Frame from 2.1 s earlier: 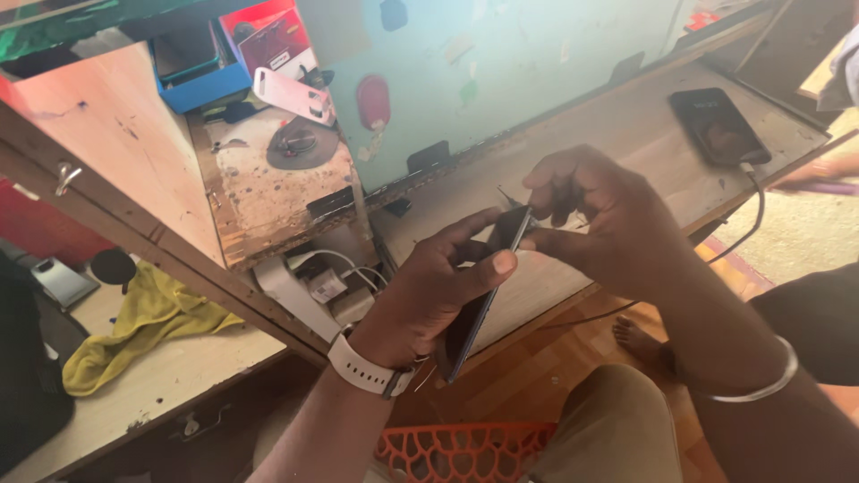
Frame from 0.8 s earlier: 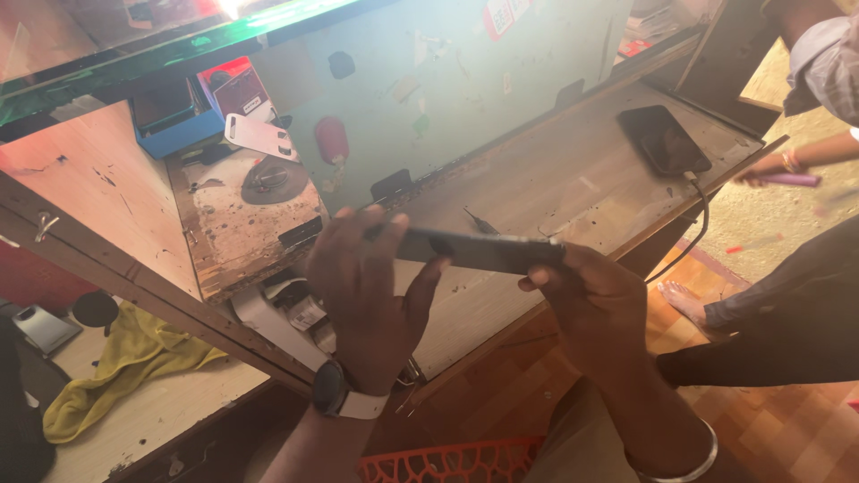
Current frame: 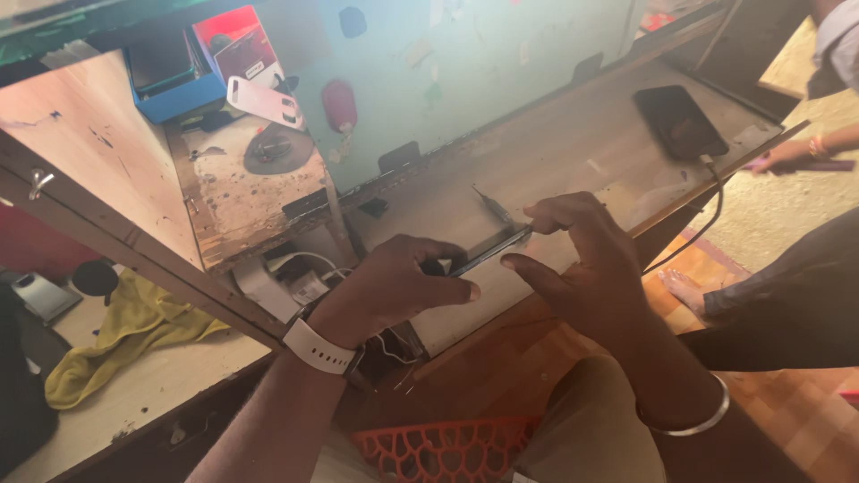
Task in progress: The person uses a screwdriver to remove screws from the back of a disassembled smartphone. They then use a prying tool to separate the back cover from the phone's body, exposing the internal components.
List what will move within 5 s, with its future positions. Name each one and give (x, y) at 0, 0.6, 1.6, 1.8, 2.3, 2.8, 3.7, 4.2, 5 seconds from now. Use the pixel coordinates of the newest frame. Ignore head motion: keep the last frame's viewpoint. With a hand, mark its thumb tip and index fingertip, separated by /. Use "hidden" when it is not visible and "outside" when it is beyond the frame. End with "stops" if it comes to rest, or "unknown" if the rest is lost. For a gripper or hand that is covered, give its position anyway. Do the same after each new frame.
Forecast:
black smartphone with exposed battery: (467, 263) (472, 264) (473, 284) (470, 283) (467, 271) (461, 258) stops
left hand: (473, 295)/(464, 263) (476, 295)/(477, 278) (468, 319)/(477, 286) (460, 317)/(471, 287) (471, 296)/(469, 299) (460, 278)/(468, 284) (459, 276)/(464, 285) (460, 282)/(465, 287) (457, 270)/(464, 281)
right hand: (510, 261)/(537, 211) (516, 255)/(547, 195) (512, 282)/(548, 226) (511, 281)/(543, 226) (522, 263)/(543, 225) (515, 249)/(544, 214) (508, 243)/(537, 206) (501, 245)/(531, 209) (506, 242)/(521, 179)

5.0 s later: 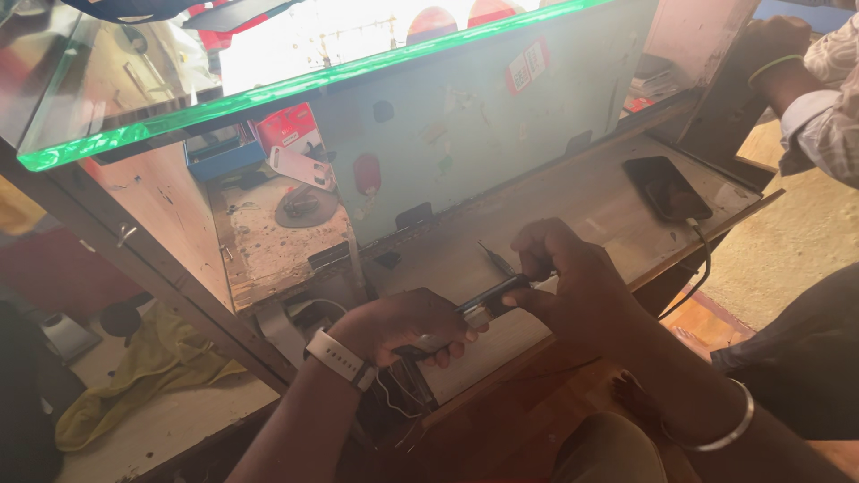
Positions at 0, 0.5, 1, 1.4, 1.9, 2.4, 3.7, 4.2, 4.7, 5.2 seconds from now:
black smartphone with exposed battery: (467, 313) (447, 380) (455, 382) (467, 393) (465, 368) (440, 360) (462, 365) (464, 352) (469, 349) (463, 332)
left hand: (462, 325)/(468, 335) (443, 361)/(493, 408) (457, 368)/(498, 412) (480, 370)/(504, 405) (470, 353)/(501, 388) (441, 340)/(473, 376) (449, 383)/(470, 369) (460, 388)/(484, 350) (464, 380)/(485, 353) (475, 353)/(485, 350)
right hand: (507, 301)/(519, 246) (508, 336)/(499, 252) (511, 336)/(504, 277) (526, 322)/(515, 311) (526, 278)/(522, 273) (528, 239)/(544, 257) (512, 335)/(531, 320) (496, 355)/(535, 328) (501, 349)/(539, 325) (506, 323)/(536, 298)

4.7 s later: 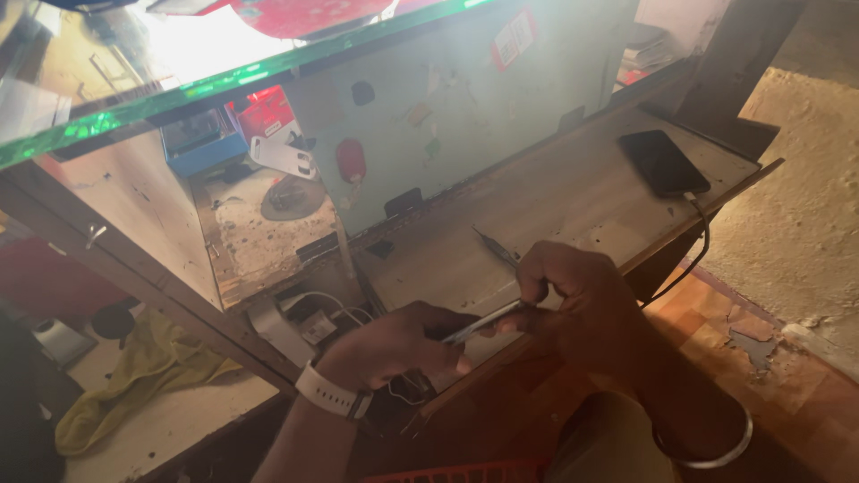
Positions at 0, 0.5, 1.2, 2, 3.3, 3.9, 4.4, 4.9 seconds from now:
black smartphone with exposed battery: (466, 331) (460, 314) (457, 319) (464, 313) (470, 327) (476, 328) (473, 331) (473, 338)
left hand: (461, 364)/(484, 335) (473, 336)/(484, 332) (468, 333)/(483, 336) (480, 321)/(471, 336) (470, 330)/(501, 321) (473, 327)/(498, 326) (470, 335)/(499, 322) (485, 351)/(503, 339)
right hand: (499, 330)/(538, 304) (504, 303)/(536, 276) (506, 302)/(533, 274) (514, 298)/(520, 248) (504, 285)/(504, 260) (511, 284)/(516, 268) (489, 303)/(489, 264) (482, 314)/(486, 266)

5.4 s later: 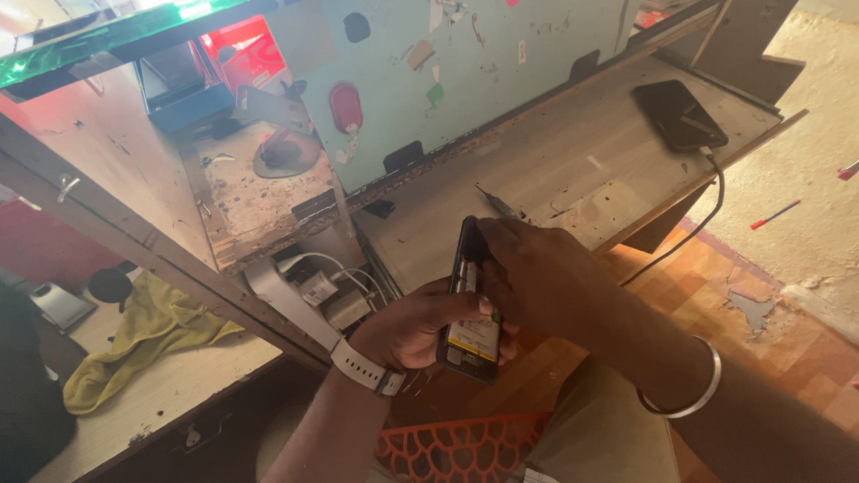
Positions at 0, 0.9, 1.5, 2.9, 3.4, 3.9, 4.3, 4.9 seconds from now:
black smartphone with exposed battery: (474, 299) (474, 297) (499, 317) (477, 285) (478, 287) (481, 286) stops
left hand: (486, 307)/(507, 302) (485, 303)/(504, 299) (501, 307)/(552, 301) (472, 274)/(506, 270) (472, 270)/(506, 265) (478, 295)/(517, 261) (492, 305)/(520, 284) (498, 309)/(517, 283)
right hand: (487, 269)/(490, 241) (488, 270)/(491, 199) (536, 258)/(539, 204) (495, 254)/(506, 245) (504, 265)/(507, 251) (561, 228)/(552, 226) (532, 288)/(534, 286) (527, 276)/(530, 270)

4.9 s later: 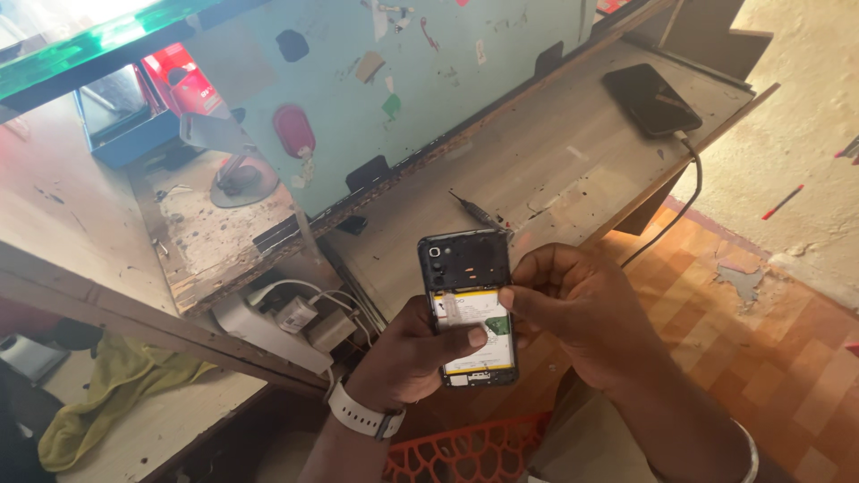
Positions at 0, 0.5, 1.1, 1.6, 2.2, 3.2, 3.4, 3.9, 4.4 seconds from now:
black smartphone with exposed battery: (468, 309) (470, 316) (462, 306) (461, 287) (450, 277) (460, 285) stops
left hand: (482, 332)/(500, 301) (479, 339)/(488, 303) (485, 331)/(488, 300) (480, 301)/(482, 271) (463, 288)/(455, 251) (474, 294)/(473, 257) (479, 295)/(476, 262) stops
right hand: (510, 294)/(512, 285) (499, 313)/(503, 306) (496, 312)/(506, 317) (488, 283)/(494, 283) (484, 284)/(491, 284) (476, 252)/(489, 256) (473, 243)/(484, 240) (475, 260)/(485, 241) (472, 260)/(475, 226)

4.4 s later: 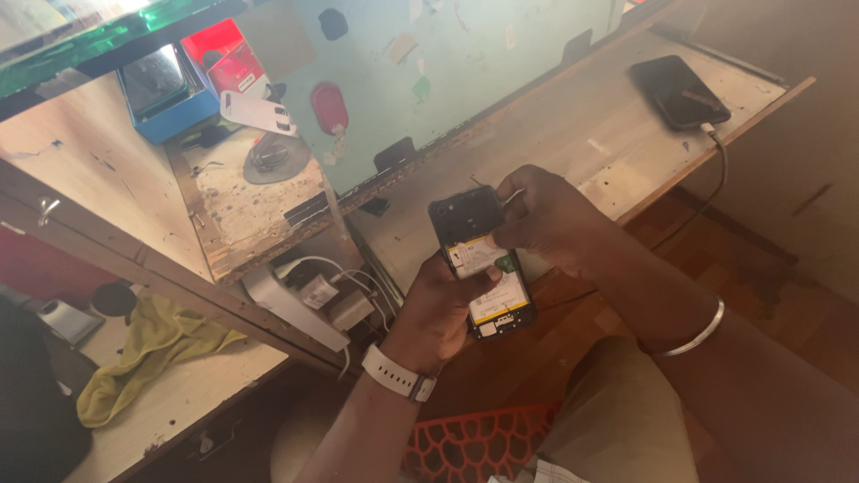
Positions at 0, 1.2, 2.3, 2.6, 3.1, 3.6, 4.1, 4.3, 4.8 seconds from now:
black smartphone with exposed battery: (482, 263) (488, 264) (488, 265) (488, 266) (490, 267) (489, 268) (470, 252) (459, 245) (435, 227)
left hand: (497, 270)/(496, 244) (508, 282)/(509, 254) (507, 283)/(509, 254) (505, 280)/(505, 253) (505, 286)/(502, 252) (505, 286)/(503, 256) (472, 244)/(480, 231) (401, 220)/(470, 231) (390, 203)/(449, 204)
right hand: (493, 240)/(497, 207) (509, 251)/(521, 216) (504, 245)/(515, 209) (492, 245)/(477, 185) (496, 245)/(483, 188) (492, 243)/(485, 194) (478, 320)/(492, 247) (488, 314)/(482, 256) (510, 200)/(521, 189)

